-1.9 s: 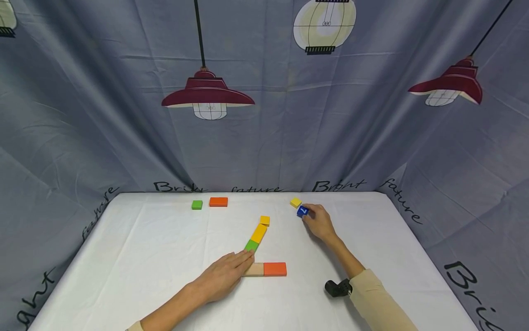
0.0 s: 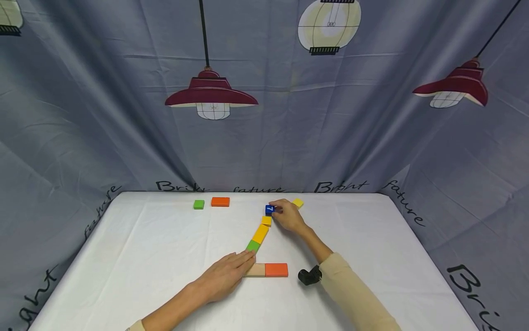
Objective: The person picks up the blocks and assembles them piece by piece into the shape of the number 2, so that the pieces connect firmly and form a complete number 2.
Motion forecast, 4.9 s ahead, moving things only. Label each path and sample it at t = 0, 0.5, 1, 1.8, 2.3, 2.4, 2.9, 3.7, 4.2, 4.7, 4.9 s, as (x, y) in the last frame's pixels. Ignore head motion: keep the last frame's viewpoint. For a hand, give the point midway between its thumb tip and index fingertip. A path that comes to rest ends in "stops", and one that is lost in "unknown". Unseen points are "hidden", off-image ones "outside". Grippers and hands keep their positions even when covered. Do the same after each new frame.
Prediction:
right hand: (276, 209) (273, 211) (272, 210) (271, 211) (276, 208) (279, 206) (298, 202) (303, 203) stops

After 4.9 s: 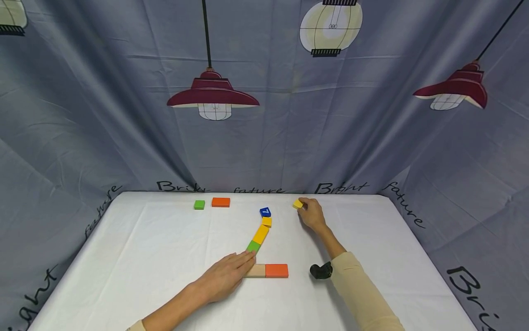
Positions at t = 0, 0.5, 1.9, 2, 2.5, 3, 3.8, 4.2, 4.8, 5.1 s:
small yellow square block: (298, 204) (293, 203) (267, 198) (265, 199) (264, 201) (261, 202) stops
right hand: (304, 204) (301, 203) (273, 198) (271, 199) stops

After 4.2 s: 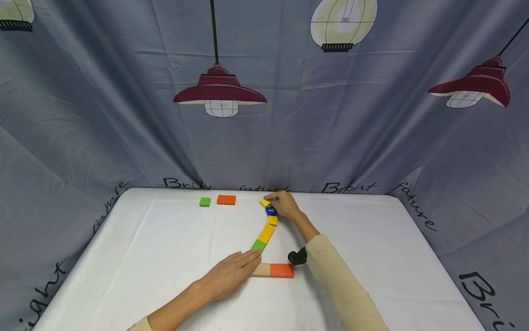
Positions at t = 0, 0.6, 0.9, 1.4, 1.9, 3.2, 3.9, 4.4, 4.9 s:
orange rectangular block: (226, 200) (226, 200) (226, 200) (226, 200) (226, 200) (226, 200) (228, 200) (233, 200) (246, 198)

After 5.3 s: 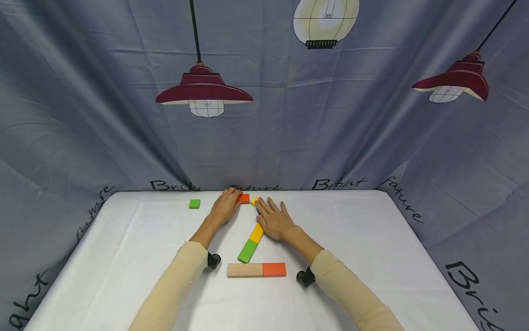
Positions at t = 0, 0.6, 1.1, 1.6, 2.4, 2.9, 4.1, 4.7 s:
small green square block: (194, 203) (194, 203) (194, 203) (194, 203) (196, 203) (212, 201) (226, 199) (227, 200)
left hand: (246, 198) (247, 198) (238, 196) (207, 198) (202, 202) (217, 200) (232, 200) (230, 198)

